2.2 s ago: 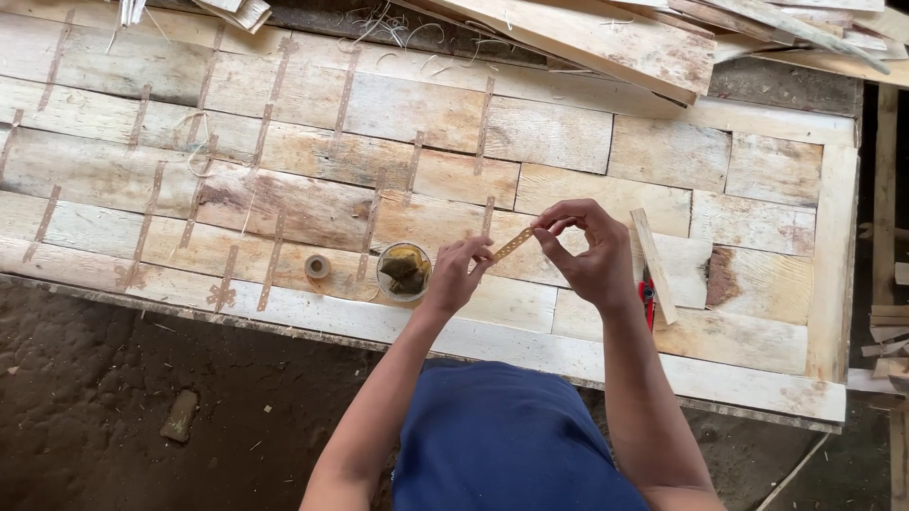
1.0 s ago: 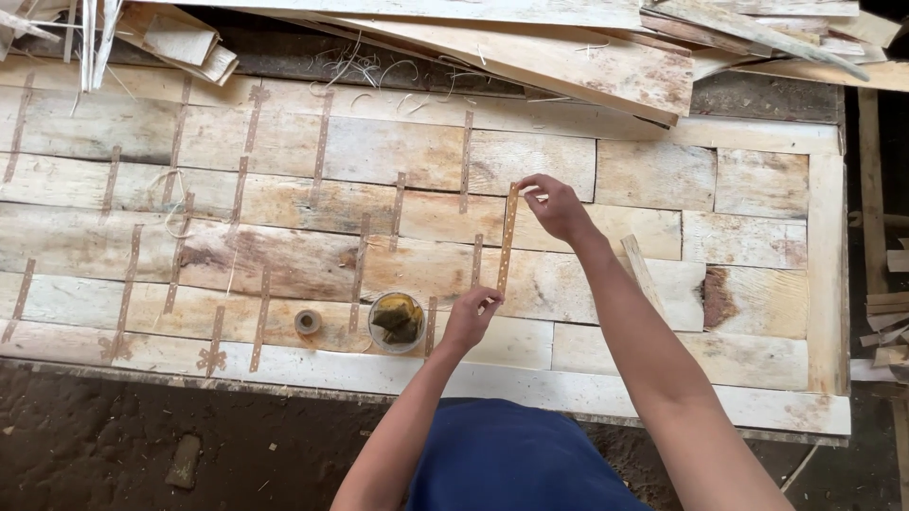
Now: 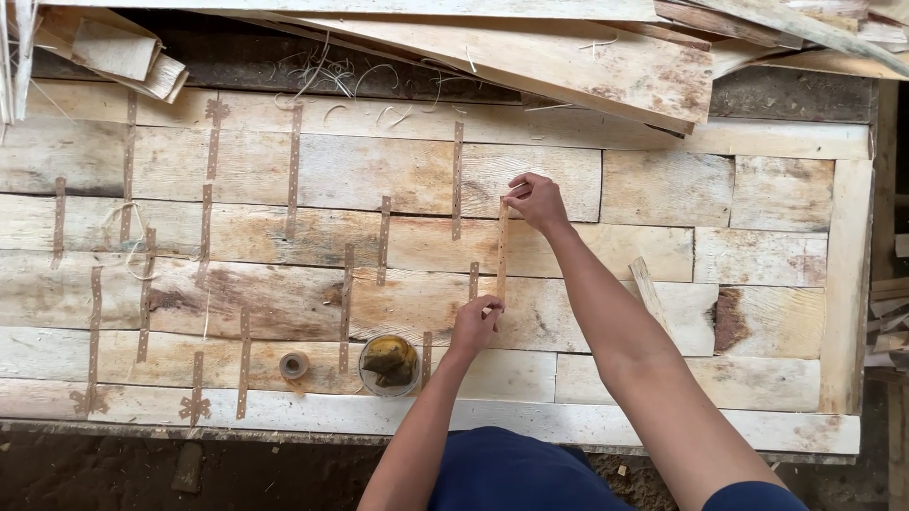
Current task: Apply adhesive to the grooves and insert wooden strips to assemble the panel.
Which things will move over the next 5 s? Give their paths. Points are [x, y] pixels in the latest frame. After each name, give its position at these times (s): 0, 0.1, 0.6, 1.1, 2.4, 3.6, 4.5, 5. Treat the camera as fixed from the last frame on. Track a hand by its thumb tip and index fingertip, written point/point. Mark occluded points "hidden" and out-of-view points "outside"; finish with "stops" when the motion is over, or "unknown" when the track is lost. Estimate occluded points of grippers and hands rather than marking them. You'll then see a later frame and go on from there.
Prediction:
right hand: [506, 204]/[506, 189] [504, 205]/[506, 188] [505, 200]/[507, 185] [504, 197]/[507, 182] [504, 196]/[511, 178] [516, 214]/[503, 199] [521, 245]/[503, 218] [521, 251]/[503, 226]

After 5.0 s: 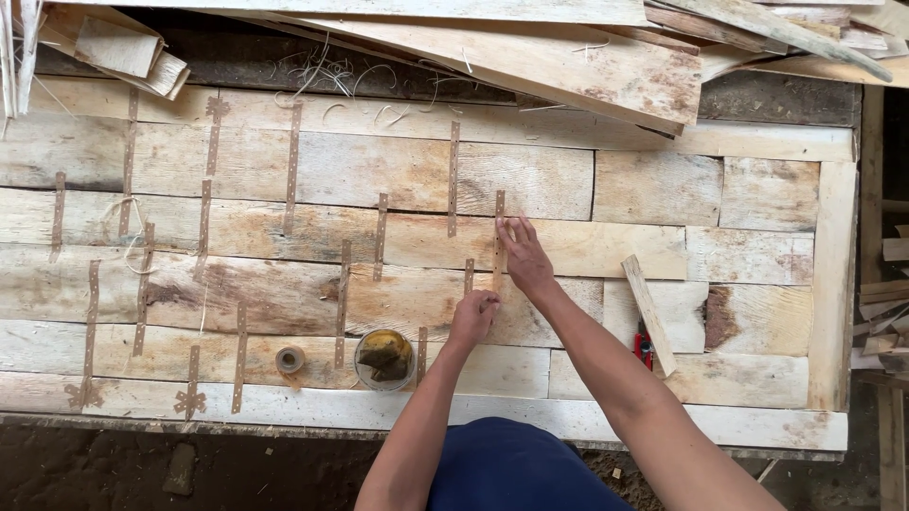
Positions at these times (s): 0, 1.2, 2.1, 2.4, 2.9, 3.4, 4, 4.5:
left hand: [495, 306]/[500, 300] [497, 318]/[498, 314] [499, 340]/[499, 329] [497, 339]/[498, 332] [491, 345]/[493, 337] [483, 335]/[487, 319] [491, 329]/[498, 305] [492, 332]/[498, 303]
right hand: [515, 247]/[498, 223] [516, 251]/[495, 227] [519, 270]/[496, 243] [520, 275]/[494, 251] [517, 293]/[493, 270] [504, 332]/[486, 302] [496, 311]/[491, 286] [490, 300]/[488, 274]

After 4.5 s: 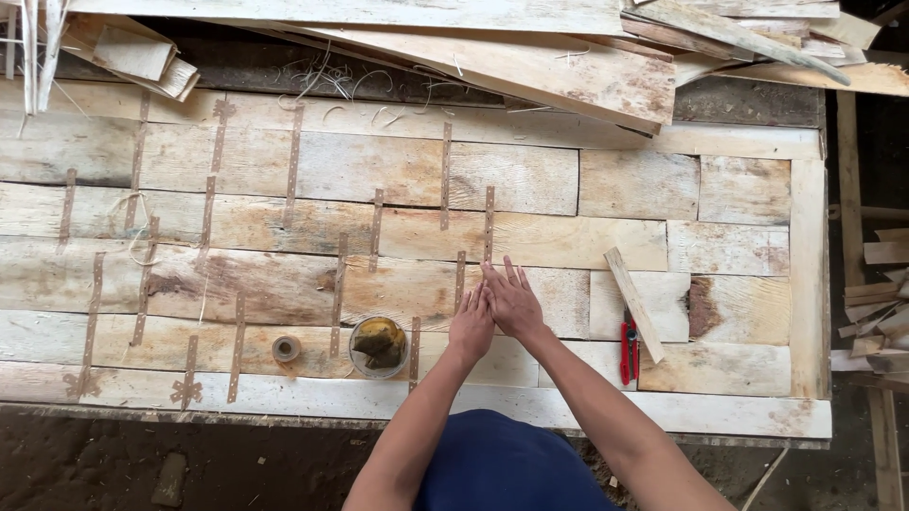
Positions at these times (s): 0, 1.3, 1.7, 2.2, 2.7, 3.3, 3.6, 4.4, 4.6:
red utility knife: [628, 349] [628, 349] [628, 349] [628, 349] [628, 349] [625, 324] [659, 357] [677, 365] [677, 365]
short pale wooden strip: [635, 305] [635, 305] [635, 305] [635, 305] [635, 305] [635, 309] [704, 325] [719, 358] [719, 358]
left hand: [486, 323]/[491, 295] [486, 325]/[493, 293] [487, 326]/[493, 293] [482, 325]/[490, 296] [478, 319]/[494, 295] [492, 358]/[480, 371] [453, 350]/[452, 377] [294, 403]/[308, 372] [277, 400]/[287, 373]
right hand: [483, 289]/[481, 265] [474, 251]/[482, 220] [484, 241]/[485, 213] [483, 287]/[482, 262] [604, 316]/[621, 300] [620, 337]/[642, 330] [666, 344]/[687, 350] [455, 343]/[455, 339] [416, 354]/[417, 357]

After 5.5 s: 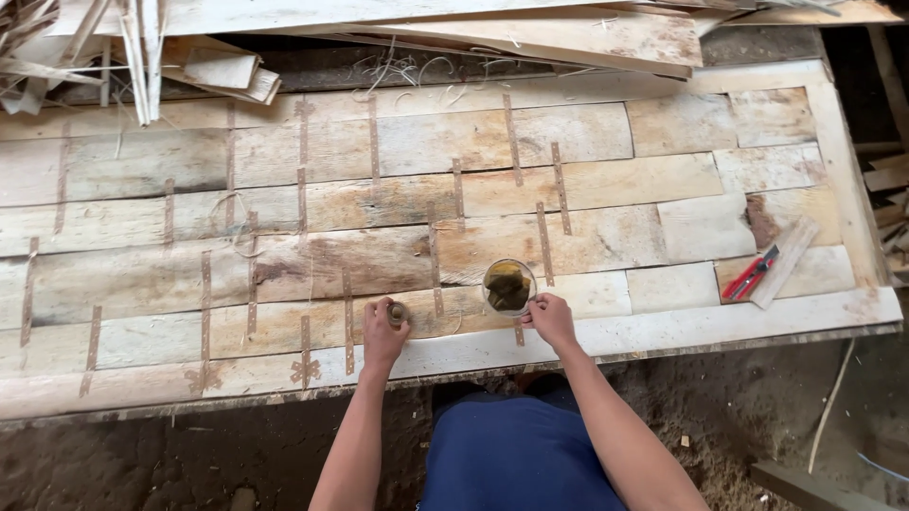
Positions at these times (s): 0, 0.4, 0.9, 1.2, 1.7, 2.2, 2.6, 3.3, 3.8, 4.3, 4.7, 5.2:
perforated brown tape strip: hidden hidden hidden hidden hidden hidden hidden [600, 311] [596, 305] [594, 308] [586, 316] [578, 319]
brown tape roll: [396, 312] [428, 306] [480, 316] [533, 317] [572, 318] [587, 328] [594, 322] [585, 324] [577, 327] [562, 327] stops
clear cup with sponge: [508, 287] [548, 289] [561, 290] [568, 292] [577, 288] stops
left hand: [405, 325]/[393, 303] [443, 311]/[420, 289] [489, 312]/[480, 304] [528, 306]/[532, 298] [561, 312]/[576, 305] [581, 314]/[592, 311] [603, 317]/[603, 306] [595, 314]/[597, 326] [585, 318]/[590, 325] [571, 319]/[574, 331] stops
right hand: [526, 306]/[524, 306] [566, 314]/[562, 315] [581, 308]/[578, 307] [591, 305]/[587, 302] [613, 302]/[607, 301] [601, 320]/[597, 312] [601, 304]/[599, 297] [603, 301]/[602, 296] [607, 290]/[607, 285] [614, 290]/[618, 285] [600, 296]/[600, 283] [577, 319]/[572, 316]

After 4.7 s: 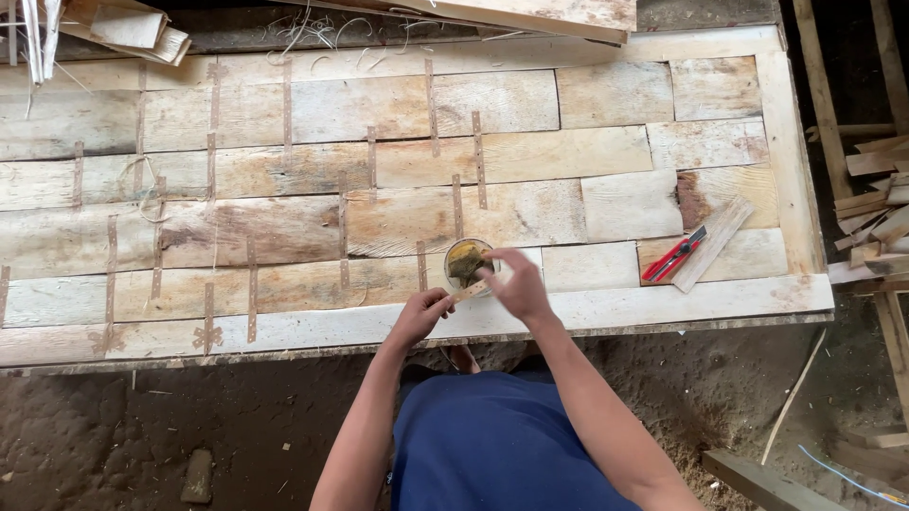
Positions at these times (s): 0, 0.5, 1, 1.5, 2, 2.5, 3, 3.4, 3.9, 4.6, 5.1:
perforated brown tape strip: [469, 291] [456, 293] [454, 294] [452, 296] [448, 289] [505, 247] [483, 264] [482, 250] [499, 230] [453, 262] [447, 262]
brown tape roll: [440, 304] [436, 303] [431, 304] [432, 301] [429, 295] [375, 292] [377, 292] [374, 300] stops
left hand: [452, 297]/[455, 308] [453, 296]/[456, 306] [443, 298]/[447, 306] [445, 296]/[443, 300] [440, 289]/[439, 291] [388, 289]/[385, 293] [395, 291]/[382, 290] [444, 293]/[431, 304] [457, 283]/[451, 287] [444, 290]/[447, 283] [475, 317]/[481, 277]
right hand: [478, 270]/[481, 257] [454, 294]/[453, 291] [460, 287]/[461, 272] [446, 299]/[445, 298] [441, 289]/[446, 290] [505, 229]/[519, 224] [492, 236]/[491, 233] [489, 238]/[490, 231] [504, 237]/[509, 234] [473, 272]/[484, 268] [476, 278]/[492, 276]

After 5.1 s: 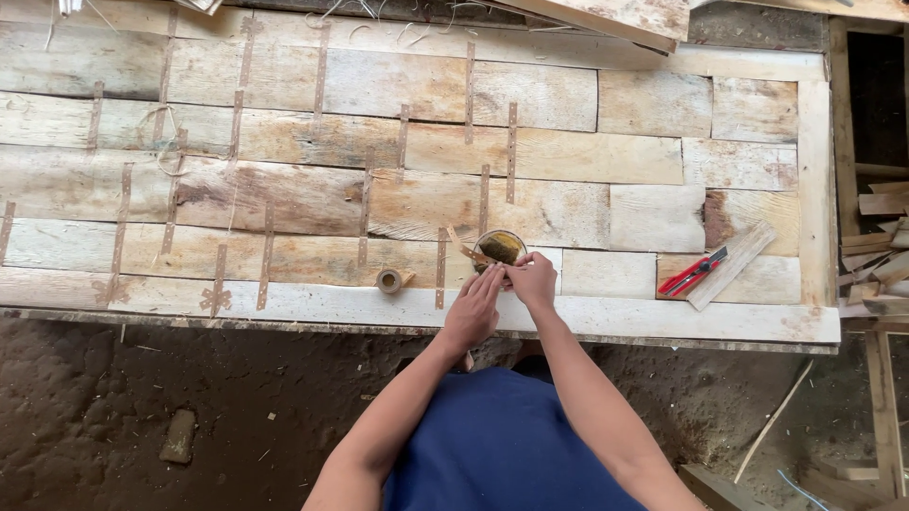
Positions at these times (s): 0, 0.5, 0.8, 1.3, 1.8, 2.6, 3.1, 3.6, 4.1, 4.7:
perforated brown tape strip: [470, 251] [470, 254] [466, 253] [464, 253] [460, 248] [471, 254] [487, 260] [510, 269] [527, 271] [584, 231]
left hand: [491, 309]/[503, 270] [489, 308]/[499, 266] [490, 307]/[498, 263] [497, 312]/[509, 268] [494, 299]/[500, 252] [490, 298]/[499, 250] [487, 298]/[500, 250] [486, 300]/[501, 250] [487, 297]/[498, 247] [480, 277]/[488, 280]
right hand: [498, 270]/[514, 270] [507, 272]/[505, 274] [508, 275]/[504, 277] [508, 268]/[505, 275] [512, 270]/[506, 275] [516, 273]/[514, 277] [528, 279]/[526, 281] [535, 283]/[533, 286] [547, 280]/[550, 284] [603, 245]/[598, 246]

